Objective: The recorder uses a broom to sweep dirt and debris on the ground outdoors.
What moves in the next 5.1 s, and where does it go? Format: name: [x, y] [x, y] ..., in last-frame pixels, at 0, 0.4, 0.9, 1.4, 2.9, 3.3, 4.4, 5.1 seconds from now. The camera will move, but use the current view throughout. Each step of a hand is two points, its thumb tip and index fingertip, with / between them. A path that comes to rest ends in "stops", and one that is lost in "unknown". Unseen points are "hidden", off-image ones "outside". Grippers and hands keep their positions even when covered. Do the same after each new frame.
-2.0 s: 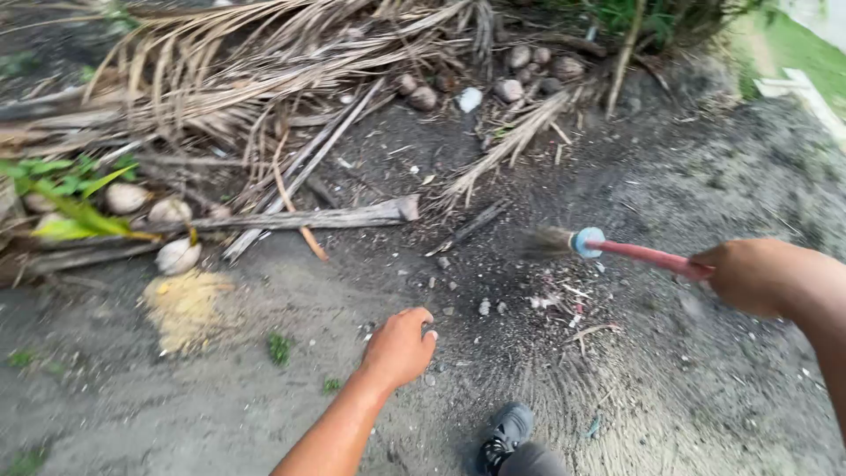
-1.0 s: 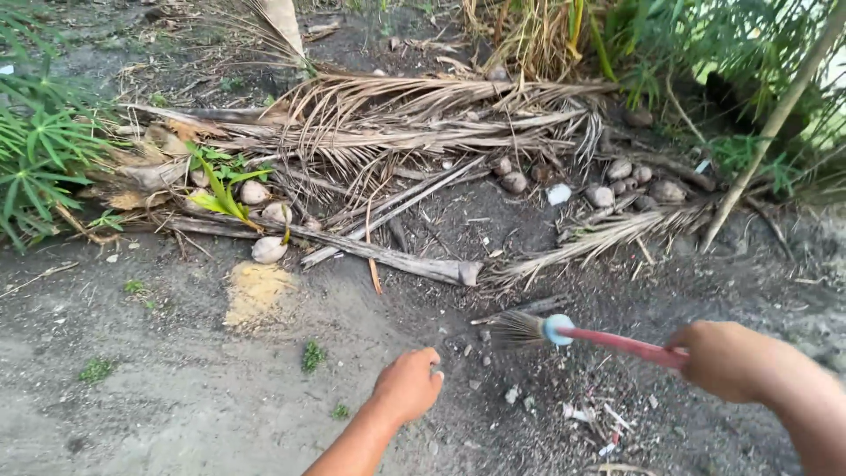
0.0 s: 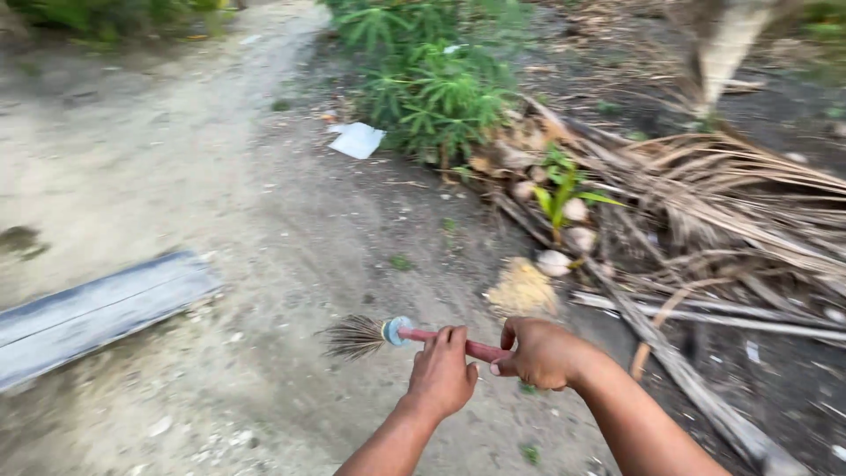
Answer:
stick broom with pink handle: [416, 335] [324, 292] [301, 232] [271, 176] [156, 57] [138, 29] outside outside
left hand: [474, 371]/[462, 332] [382, 311]/[375, 292] [347, 250]/[329, 229] [273, 218]/[254, 204] [147, 91]/[130, 88] [125, 62]/[110, 59] [41, 22]/[27, 20] [8, 2]/outside
right hand: [493, 374]/[509, 351] [401, 307]/[414, 294] [368, 242]/[375, 234] [324, 188]/[327, 182] [192, 63]/[195, 71] [171, 38]/[175, 45] outside/[88, 6] outside

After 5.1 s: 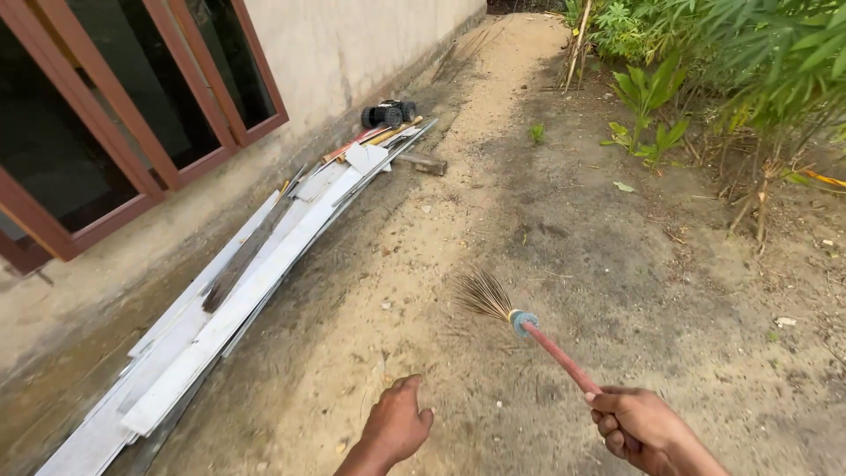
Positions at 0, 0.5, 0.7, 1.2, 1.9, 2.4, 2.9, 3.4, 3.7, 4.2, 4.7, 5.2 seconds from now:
stick broom with pink handle: [537, 335] [545, 240] [554, 219] [540, 179] [512, 144] [505, 139] [487, 144] [488, 136] [481, 157] [483, 154] [486, 157] [509, 160]
left hand: [428, 411]/[414, 376] [459, 279]/[447, 260] [469, 248]/[459, 233] [467, 200]/[455, 192] [444, 158]/[436, 154] [441, 156]/[430, 155] [454, 156]/[443, 158] [455, 153]/[445, 153] [453, 155]/[443, 154] [448, 170]/[437, 168] [453, 172]/[440, 171] [463, 176]/[449, 176]
right hand: [590, 399]/[586, 399] [592, 283]/[590, 287] [591, 251]/[592, 261] [573, 196]/[570, 201] [531, 154]/[533, 162] [517, 155]/[521, 152] [518, 145]/[506, 149] [512, 146]/[505, 146] [512, 162]/[500, 165] [515, 164]/[507, 164] [531, 154]/[518, 158] [533, 174]/[529, 172]

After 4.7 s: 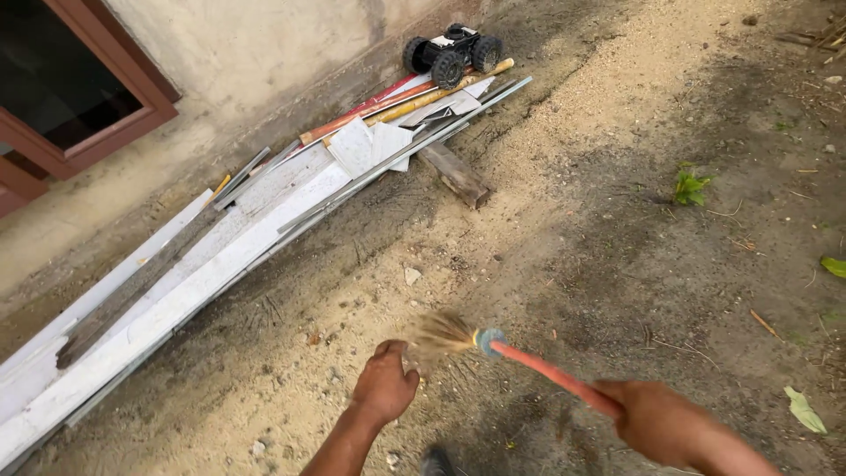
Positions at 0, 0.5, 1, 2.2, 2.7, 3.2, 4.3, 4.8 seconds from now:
stick broom with pink handle: [509, 352] [594, 324] [469, 361] outside outside outside outside outside
left hand: [411, 373]/[399, 344] [424, 398]/[408, 367] [366, 414]/[349, 386] outside outside outside outside outside
right hand: [621, 421]/[588, 393] [631, 404]/[630, 379] [565, 435]/[541, 397] outside/[321, 474] outside outside outside outside

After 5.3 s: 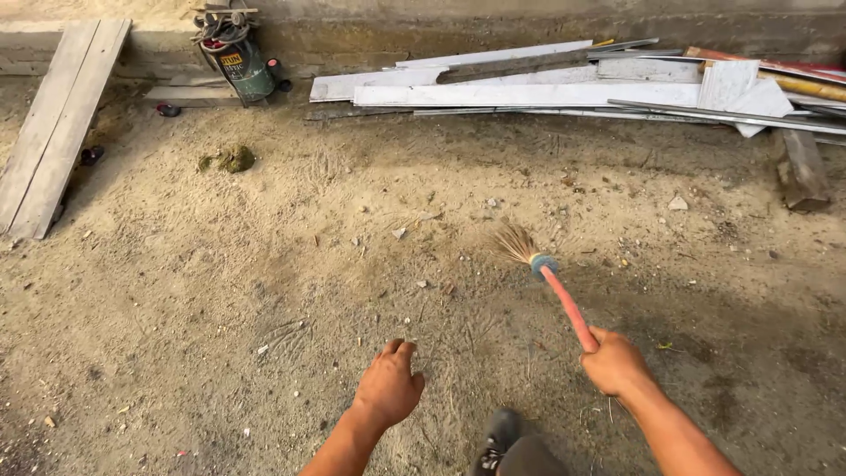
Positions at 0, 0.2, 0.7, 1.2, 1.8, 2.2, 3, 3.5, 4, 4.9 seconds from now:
stick broom with pink handle: [554, 283] [551, 262] [491, 266] [588, 283] [458, 275] [409, 324] [397, 221] [380, 212] [273, 250] [164, 372]
left hand: [420, 375]/[410, 345] [401, 359]/[391, 332] [424, 306]/[415, 284] [427, 296]/[423, 273] [361, 286]/[360, 263] [286, 336]/[288, 311] [258, 311]/[258, 292] [249, 301]/[244, 284] [219, 358]/[207, 342] [188, 437]/[161, 442]
right hand: [583, 352]/[588, 323] [575, 327]/[573, 309] [559, 331]/[552, 310] [597, 350]/[600, 342] [496, 367]/[505, 333] [413, 407]/[436, 366] [418, 283]/[428, 264] [403, 267]/[405, 247] [339, 293]/[334, 273] [258, 330]/[245, 323]

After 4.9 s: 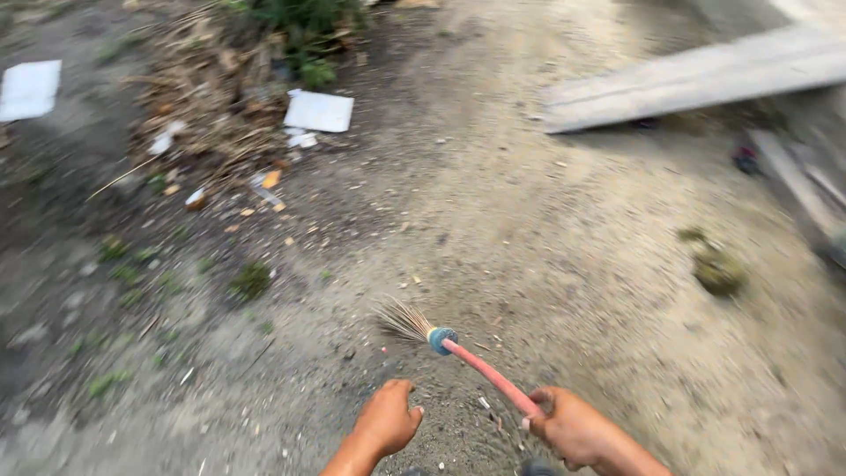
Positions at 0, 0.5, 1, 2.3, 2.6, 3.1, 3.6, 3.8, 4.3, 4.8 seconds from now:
stick broom with pink handle: [460, 352] [410, 426] [489, 307] [516, 430] outside [537, 389] outside outside [551, 318] [601, 426]
left hand: [419, 410]/[409, 382] outside/[420, 468] outside outside outside outside outside outside outside outside
right hand: [529, 429]/[527, 404] [511, 430]/[491, 425] [549, 357]/[536, 330] [607, 464]/[572, 430] outside [595, 399]/[577, 395] outside/[622, 466] [646, 453]/[607, 440] [619, 339]/[600, 331] [657, 387]/[632, 391]

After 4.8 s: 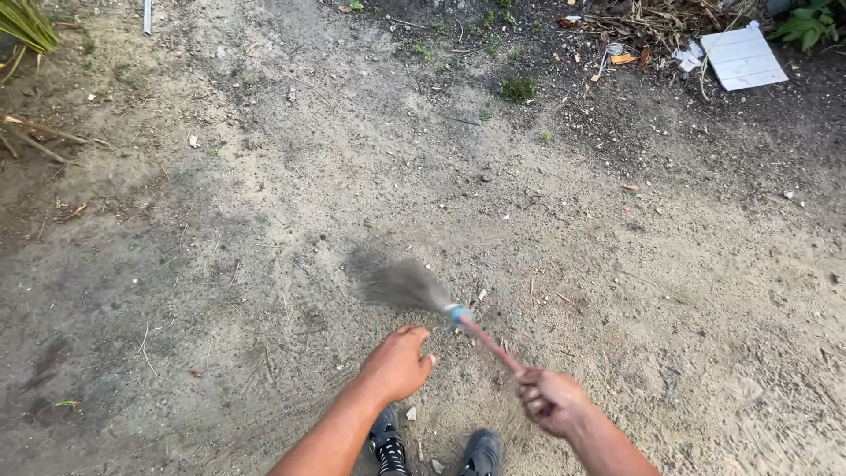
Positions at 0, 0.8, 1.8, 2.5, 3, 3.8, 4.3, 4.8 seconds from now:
stick broom with pink handle: [472, 328] [470, 306] [540, 289] [362, 274] [534, 248] [348, 305] [397, 316] [438, 396]
left hand: [431, 359]/[424, 334] [412, 368]/[404, 343] [377, 374]/[371, 350] [348, 367]/[340, 346] [361, 375]/[353, 352] [287, 432]/[283, 404] [287, 438]/[287, 410] [290, 441]/[294, 410]
right hand: [522, 375]/[515, 367] [514, 388]/[523, 395] [588, 388]/[600, 374] [438, 320]/[450, 327] [547, 327]/[560, 335] [374, 355]/[375, 378] [419, 396]/[420, 414] outside

